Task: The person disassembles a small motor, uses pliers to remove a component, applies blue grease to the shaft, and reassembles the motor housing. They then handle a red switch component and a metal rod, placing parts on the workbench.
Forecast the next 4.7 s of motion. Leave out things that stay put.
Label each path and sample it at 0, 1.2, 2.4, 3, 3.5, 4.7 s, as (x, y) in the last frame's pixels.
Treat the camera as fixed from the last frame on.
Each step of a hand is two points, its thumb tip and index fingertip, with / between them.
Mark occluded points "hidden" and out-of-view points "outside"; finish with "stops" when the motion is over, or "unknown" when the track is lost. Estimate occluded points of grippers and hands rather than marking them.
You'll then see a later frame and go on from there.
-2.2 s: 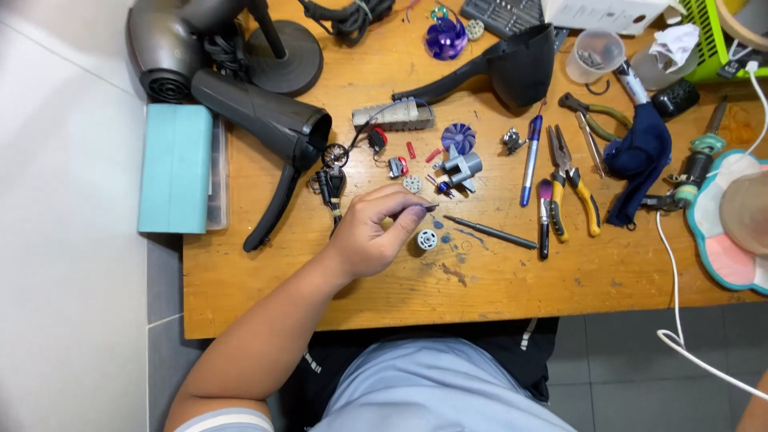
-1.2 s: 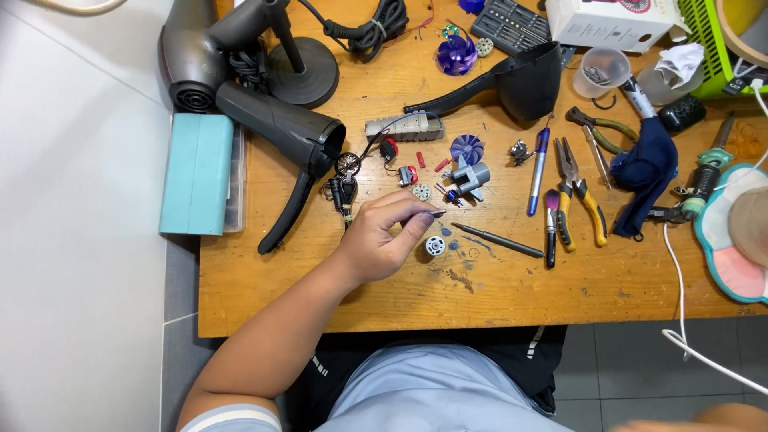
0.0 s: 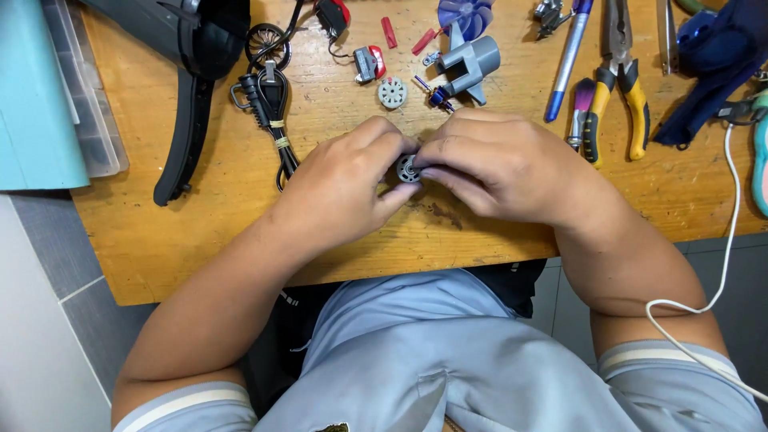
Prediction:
yellow-handled long-nose pliers: (618, 70) (618, 70) (625, 73) (430, 194) (444, 184) (456, 189)
left hand: (415, 192)/(406, 155) (406, 176)/(410, 162) (409, 173)/(399, 172) (405, 177)/(412, 164) (410, 176)/(416, 170) (405, 176)/(407, 170)
right hand: (425, 169)/(418, 162) (417, 160)/(425, 160) (608, 101)/(645, 67) (426, 225)/(450, 168) (440, 210)/(467, 158) (446, 216)/(475, 161)

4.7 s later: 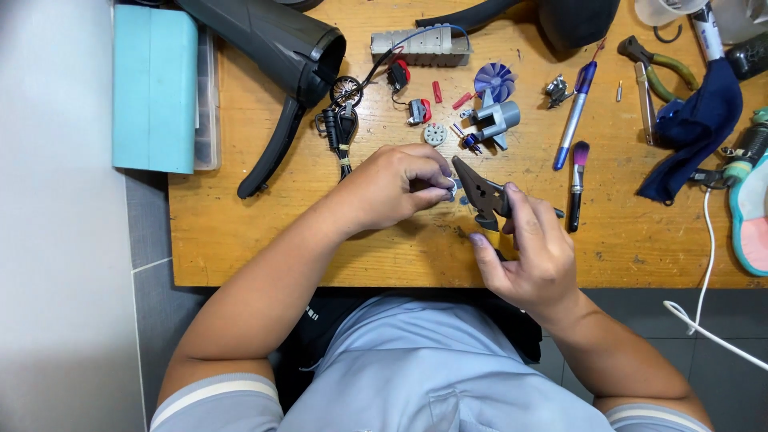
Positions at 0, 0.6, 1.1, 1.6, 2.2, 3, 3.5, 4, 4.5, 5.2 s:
small silver motor housing: (450, 187) (448, 191) (447, 195) hidden hidden hidden (447, 186) (441, 177) (442, 178) (445, 172)
yellow-handled long-nose pliers: (487, 204) (478, 200) (475, 200) (473, 202) (466, 203) (472, 202) (633, 139) (621, 154) stops
small dark metal bit: hidden hidden hidden hidden hidden hidden (444, 189) (434, 176) (436, 179) (442, 173)
navy blue cloth: (701, 124) (701, 124) (701, 124) (701, 124) (701, 124) (701, 124) (701, 124) (701, 124) (671, 133) (676, 111)
left hand: (443, 196)/(445, 191) (441, 196)/(444, 192) (443, 194)/(445, 192) (442, 196)/(444, 192) (442, 196)/(446, 192) (442, 194)/(448, 190) (443, 193)/(441, 192) (432, 184)/(433, 180) (434, 184)/(435, 181) (441, 182)/(443, 176)
right hand: (475, 230)/(503, 185) (472, 227)/(498, 180) (473, 226)/(497, 179) (472, 228)/(492, 181) (465, 229)/(483, 186) (472, 228)/(491, 181) (613, 165)/(657, 129) (679, 151)/(716, 125) (705, 151)/(720, 110) (539, 204)/(544, 161)

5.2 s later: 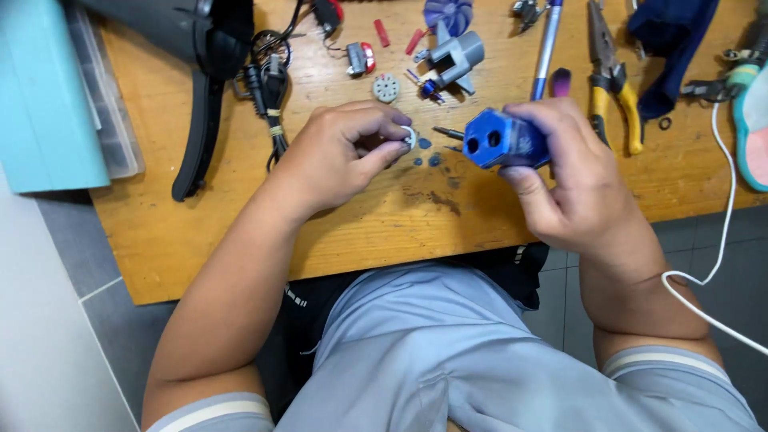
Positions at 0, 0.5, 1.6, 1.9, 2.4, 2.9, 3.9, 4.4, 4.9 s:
blue hexagonal metal tool: (510, 139) (477, 123) (448, 148) (452, 146) (455, 143) (471, 155) (493, 125) (477, 127) (479, 125)
small dark metal bit: (404, 139) hidden hidden hidden hidden hidden (391, 114) (385, 119) (407, 134)
left hand: (405, 150)/(407, 142) (406, 152)/(408, 144) (402, 149)/(405, 147) (405, 149)/(408, 148) (404, 152)/(407, 150) (407, 152)/(407, 150) (388, 124)/(395, 120) (389, 126)/(387, 117) (402, 141)/(411, 131)
right hand: (518, 162)/(519, 109) (471, 152)/(485, 99) (451, 175)/(455, 124) (452, 171)/(453, 120) (451, 165)/(453, 114) (469, 181)/(472, 125) (493, 157)/(500, 100) (476, 154)/(481, 104) (477, 152)/(485, 100)

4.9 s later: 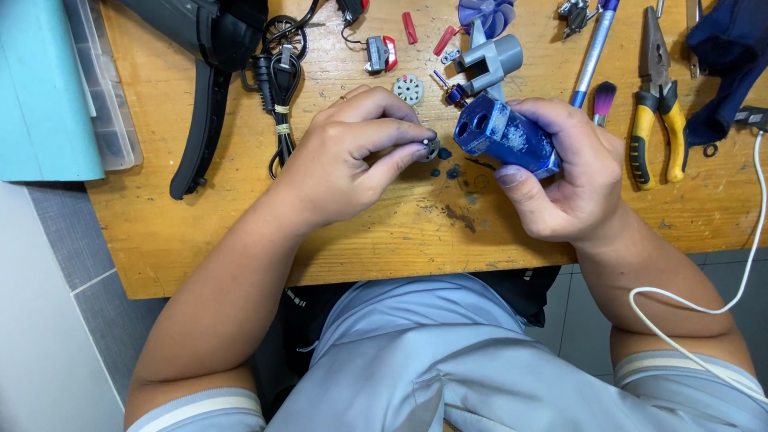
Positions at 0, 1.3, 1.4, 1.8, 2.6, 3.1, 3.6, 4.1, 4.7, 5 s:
blue hexagonal metal tool: (508, 138) (504, 143) (501, 145) (501, 143) (519, 155) (525, 165) (492, 172) (521, 147) (560, 53) (598, 59)
small dark metal bit: (426, 142) (431, 144) (431, 144) (428, 146) (430, 148) (430, 145) (431, 148) (431, 146) (396, 114) (378, 138)
left hand: (421, 149)/(431, 138) (425, 145)/(427, 143) (425, 145)/(427, 143) (424, 146)/(426, 147) (423, 146)/(426, 145) (421, 148)/(427, 143) (410, 145)/(426, 140) (421, 145)/(426, 143) (396, 121)/(400, 112) (376, 153)/(380, 132)
right hand: (503, 168)/(516, 110) (501, 175)/(519, 113) (497, 173)/(513, 114) (497, 171)/(508, 114) (505, 188)/(535, 122) (516, 201)/(553, 127) (475, 195)/(499, 130) (517, 179)/(537, 111) (551, 82)/(580, 17) (584, 73)/(611, 20)

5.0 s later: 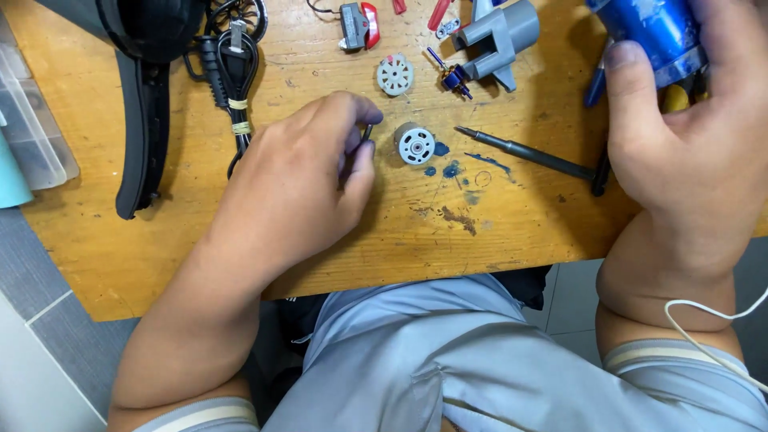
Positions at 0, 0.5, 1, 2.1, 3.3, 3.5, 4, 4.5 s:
small silver motor housing: (415, 144) (415, 144) (415, 144) (416, 142) (496, 145) (506, 165) (507, 183) (501, 174)
blue hexagonal metal tool: (650, 30) (636, 30) (642, 64) (591, 94) (638, 101) stops
small dark metal bit: (366, 132) (367, 138) (374, 130) (396, 131) (399, 161) (410, 173) (414, 179) (426, 178)
left hand: (365, 150)/(369, 125) (364, 156)/(366, 129) (370, 144)/(374, 125) (398, 146)/(406, 121) (402, 159)/(421, 143) (412, 172)/(432, 162) (416, 171)/(434, 164) (420, 172)/(421, 171)
right hand: (624, 45)/outside (612, 44)/outside (621, 72)/(648, 20) (553, 103)/(596, 37) (539, 141)/(481, 96) (550, 163)/(489, 118) (550, 179)/(492, 138) (546, 176)/(488, 128)

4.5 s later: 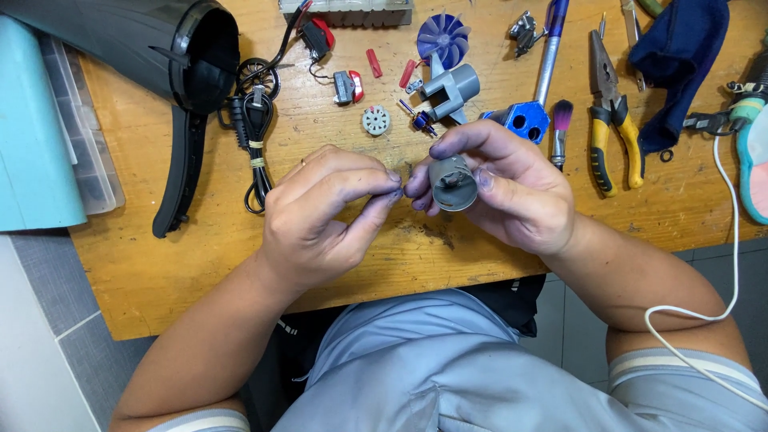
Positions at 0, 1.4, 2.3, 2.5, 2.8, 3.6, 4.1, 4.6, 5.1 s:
small silver motor housing: (452, 185) (428, 181) (406, 182) stops
small dark metal bit: (396, 188) (379, 192) (377, 152) (375, 156) (370, 155) (371, 153) (377, 160) (401, 180) (408, 190)
slim dark precision screwdriver: (484, 176) (484, 176) (484, 176) (484, 176) (435, 160) (447, 144) (445, 150) (458, 177) (443, 203)
left hand: (391, 185)/(391, 183) (387, 195)/(374, 174) (372, 156)/(375, 132) (371, 162)/(372, 142) (368, 157)/(372, 140) (368, 160)/(371, 143) (374, 161)/(382, 151) (400, 188)/(394, 167) (407, 201)/(390, 166)
right hand: (483, 183)/(440, 153) (454, 186)/(421, 148) (455, 169)/(440, 149) (458, 159)/(444, 151) (441, 164)/(447, 154) (453, 154)/(459, 142) (447, 158)/(458, 148) (457, 190)/(468, 156) (439, 210)/(438, 170)

